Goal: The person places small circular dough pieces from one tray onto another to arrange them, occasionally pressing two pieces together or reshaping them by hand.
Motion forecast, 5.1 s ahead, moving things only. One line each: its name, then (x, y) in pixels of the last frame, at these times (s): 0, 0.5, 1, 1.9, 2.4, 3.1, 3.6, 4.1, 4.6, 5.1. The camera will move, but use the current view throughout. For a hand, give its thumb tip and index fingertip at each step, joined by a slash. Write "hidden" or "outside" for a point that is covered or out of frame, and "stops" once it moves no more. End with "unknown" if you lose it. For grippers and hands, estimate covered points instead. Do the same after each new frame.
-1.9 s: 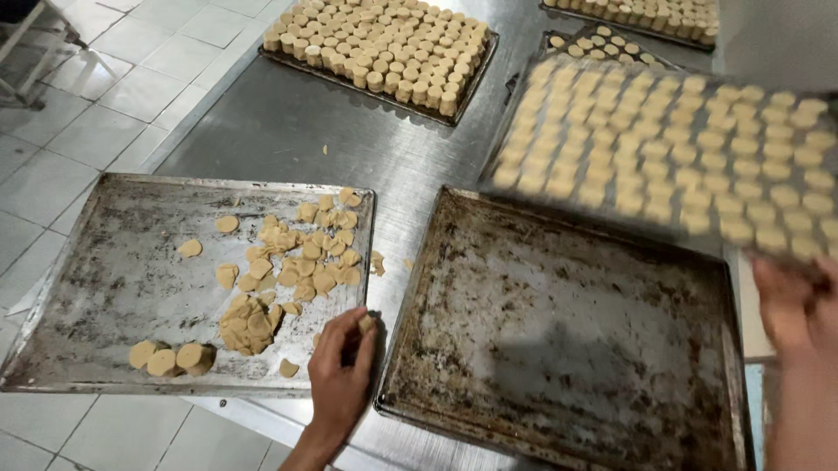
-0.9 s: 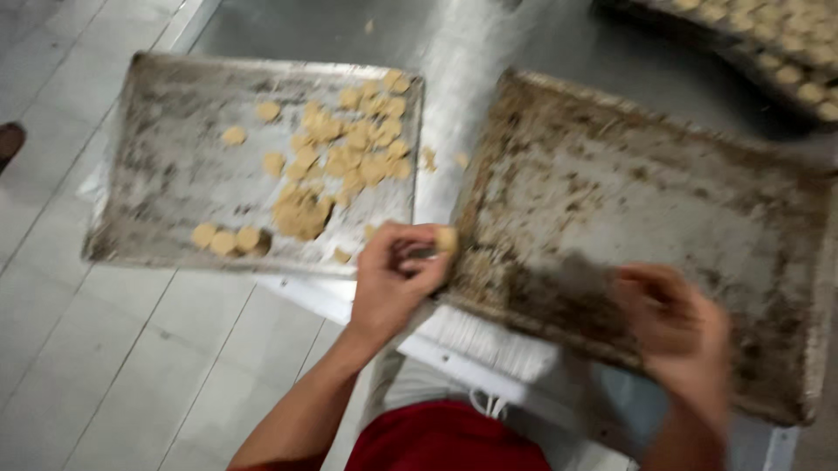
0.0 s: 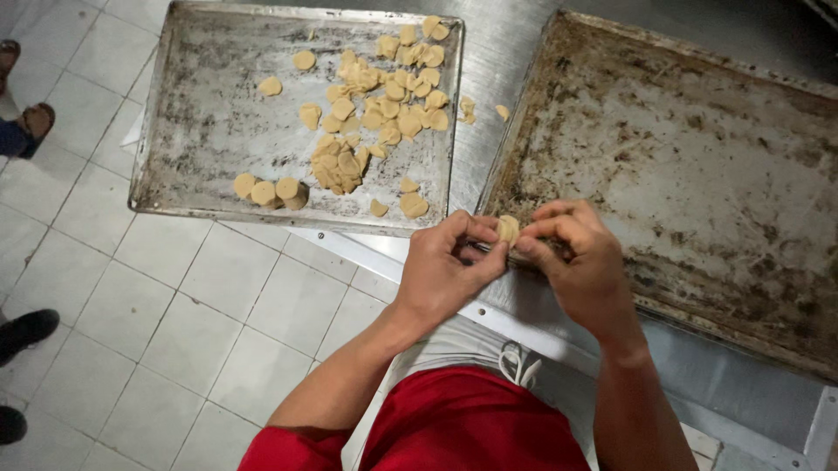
short stack of dough rounds: (507, 230) (508, 223) (484, 222) (539, 243) (586, 262) (629, 275) (667, 284) hidden hidden hidden
left hand: (502, 250)/(491, 241) (507, 240)/(500, 234) (479, 238)/(473, 235) (534, 261)/(523, 260) (578, 279)/(575, 277) (630, 292)/(623, 277) (661, 294)/(655, 287) (626, 295)/(615, 282) (595, 285)/(613, 254) (245, 191)/(247, 158)
right hand: (522, 243)/(527, 235) (526, 264)/(537, 246) (470, 294)/(473, 285) (549, 260)/(551, 253) (595, 281)/(603, 278) (654, 292)/(666, 292) (663, 306)/(662, 297) (674, 304)/(697, 304) (659, 285)/(672, 274) unknown

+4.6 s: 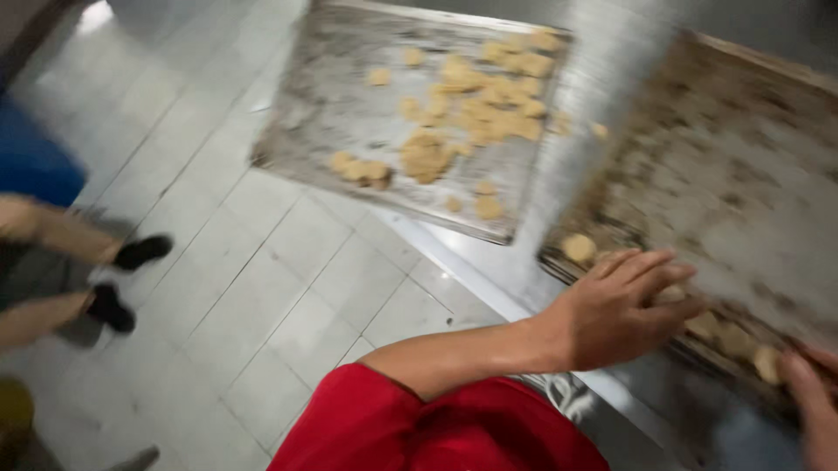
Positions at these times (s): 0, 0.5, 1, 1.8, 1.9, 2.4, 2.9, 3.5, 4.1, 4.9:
stack of dough rounds: (342, 162) (337, 151) (332, 138) (764, 375) (744, 364) (796, 397) outside outside outside outside
left hand: (662, 326)/(691, 298) (335, 167)/(342, 139) (358, 146)/(354, 117) (768, 404)/(800, 374) (753, 396)/(781, 369) (800, 425)/(827, 405) outside outside outside outside

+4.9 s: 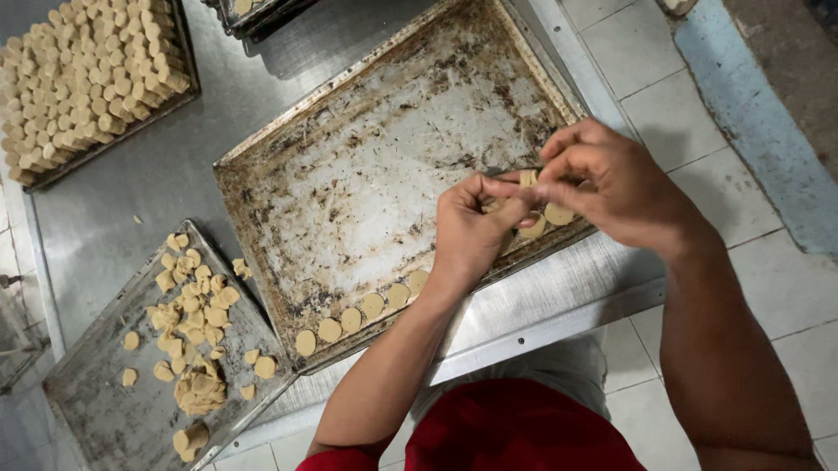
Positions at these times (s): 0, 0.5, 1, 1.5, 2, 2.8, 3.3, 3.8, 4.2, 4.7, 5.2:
stack of dough rounds: (513, 191) (507, 193) (489, 208) (481, 215) (460, 231) (435, 242) hidden hidden hidden hidden hidden
left hand: (526, 195)/(520, 195) (527, 199)/(525, 197) (510, 212)/(507, 211) (495, 217)/(495, 217) (471, 234)/(475, 232) (417, 246)/(418, 244) (408, 286)/(400, 253) (384, 290)/(369, 258) (372, 299)/(363, 273) (350, 311)/(342, 287) (322, 329)/(309, 306)
right hand: (546, 190)/(553, 190) (566, 173)/(579, 167) (536, 187)/(546, 187) (529, 188)/(551, 180) (488, 225)/(495, 222) (448, 242)/(450, 235) (447, 233)/(449, 206) (387, 284)/(391, 272) (394, 269)/(404, 257) (362, 289)/(373, 271) (340, 302)/(351, 286)

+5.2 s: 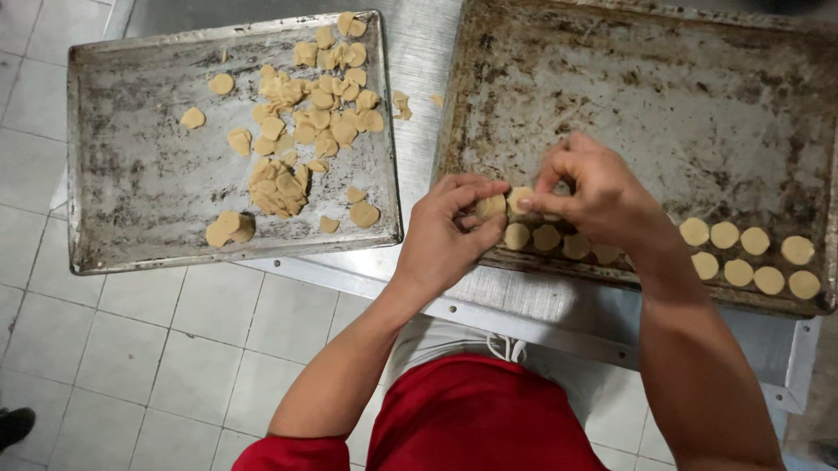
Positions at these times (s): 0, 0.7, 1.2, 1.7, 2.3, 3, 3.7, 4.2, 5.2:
stack of dough rounds: (217, 235) (217, 235) (217, 235) (217, 235) (217, 235) (217, 235) (217, 235) (217, 235) (613, 169)
left hand: (502, 220)/(507, 191) (454, 214)/(458, 186) (444, 186)/(443, 152) (465, 168)/(452, 170) (513, 184)/(507, 181) (516, 174)/(513, 172) (570, 190)/(567, 187) (295, 186)/(278, 164) (628, 189)/(626, 174)
right hand: (519, 207)/(535, 200) (468, 205)/(475, 198) (455, 179)/(462, 179) (478, 165)/(485, 165) (536, 178)/(541, 179) (599, 151)/(592, 156) (598, 184)/(610, 188) (593, 183)/(597, 172) (635, 187)/(642, 179)

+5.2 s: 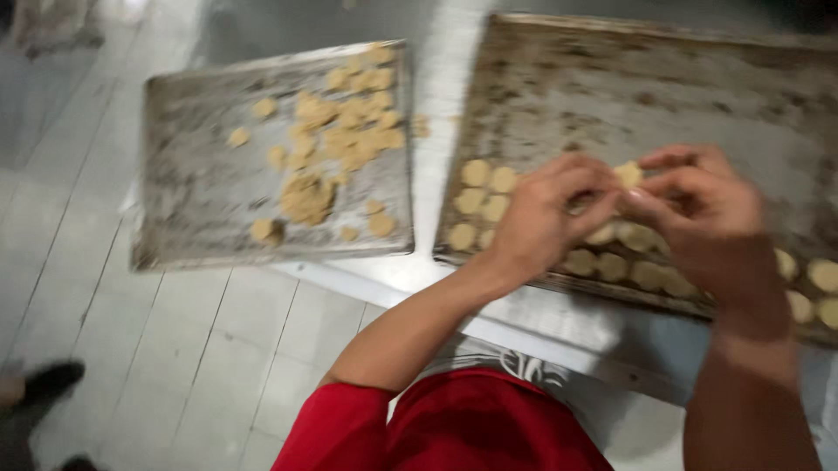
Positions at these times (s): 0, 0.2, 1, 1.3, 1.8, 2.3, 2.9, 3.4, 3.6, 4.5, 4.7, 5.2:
stack of dough rounds: (613, 183) (630, 195) (687, 208) hidden hidden hidden hidden hidden hidden hidden hidden hidden
stack of dough rounds: (267, 232) (267, 232) (267, 232) (267, 232) (267, 232) (442, 224) (736, 210) (722, 208) (743, 215) (809, 235) (815, 241) (799, 267)
left hand: (618, 202)/(618, 187) (631, 205)/(626, 194) (682, 210)/(680, 207) (680, 233)/(702, 211) (424, 168)/(412, 135) (367, 161)/(350, 141) (736, 231)/(743, 204) (744, 230)/(746, 203) (751, 237)/(762, 208) (822, 253)/outside (804, 260)/outside (808, 286)/(811, 260)
right hand: (632, 200)/(641, 193) (650, 203)/(657, 198) (710, 211)/(716, 214) (751, 221)/(768, 224) unknown

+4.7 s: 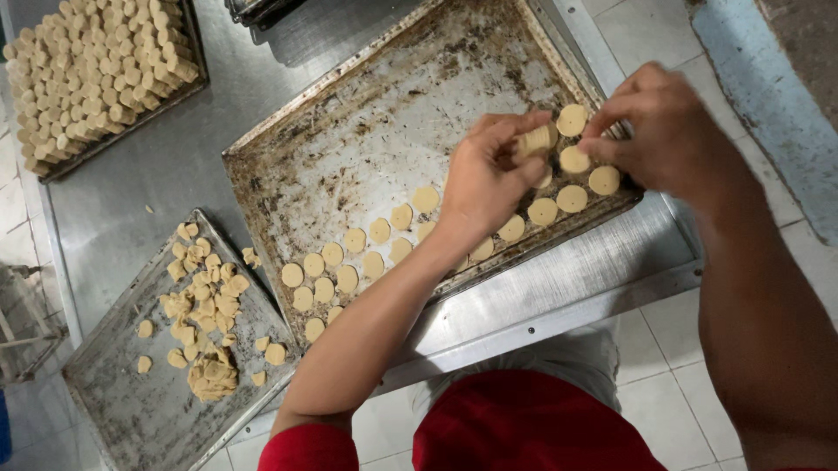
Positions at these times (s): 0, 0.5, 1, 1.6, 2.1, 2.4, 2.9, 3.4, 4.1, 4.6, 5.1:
stack of dough rounds: (537, 140) (554, 161) (466, 165) (248, 266) (236, 271) (269, 252) (294, 232) (335, 205) hidden hidden hidden
pile of dough scraps: (206, 307) (206, 307) (206, 307) (206, 307) (206, 307) (206, 307) (206, 307) (206, 307) (206, 307) (196, 302) (182, 318)
left hand: (539, 161)/(546, 117) (564, 174)/(559, 147) (477, 182)/(474, 147) (269, 268)/(261, 246) (262, 264)/(243, 253) (290, 254)/(287, 257) (320, 236)/(320, 241) (344, 217)/(345, 215) (249, 253)/(228, 234) (229, 370)/(150, 331) (205, 370)/(140, 335)
right hand: (580, 156)/(598, 138) (581, 165)/(587, 157) (546, 149)/(559, 129) (279, 251)/(288, 245) (301, 236)/(315, 228) (296, 240)/(309, 236) (350, 206)/(365, 200) (362, 195)/(378, 192) (409, 139)/(425, 123) (144, 263)/(140, 224) (246, 248)/(237, 211)

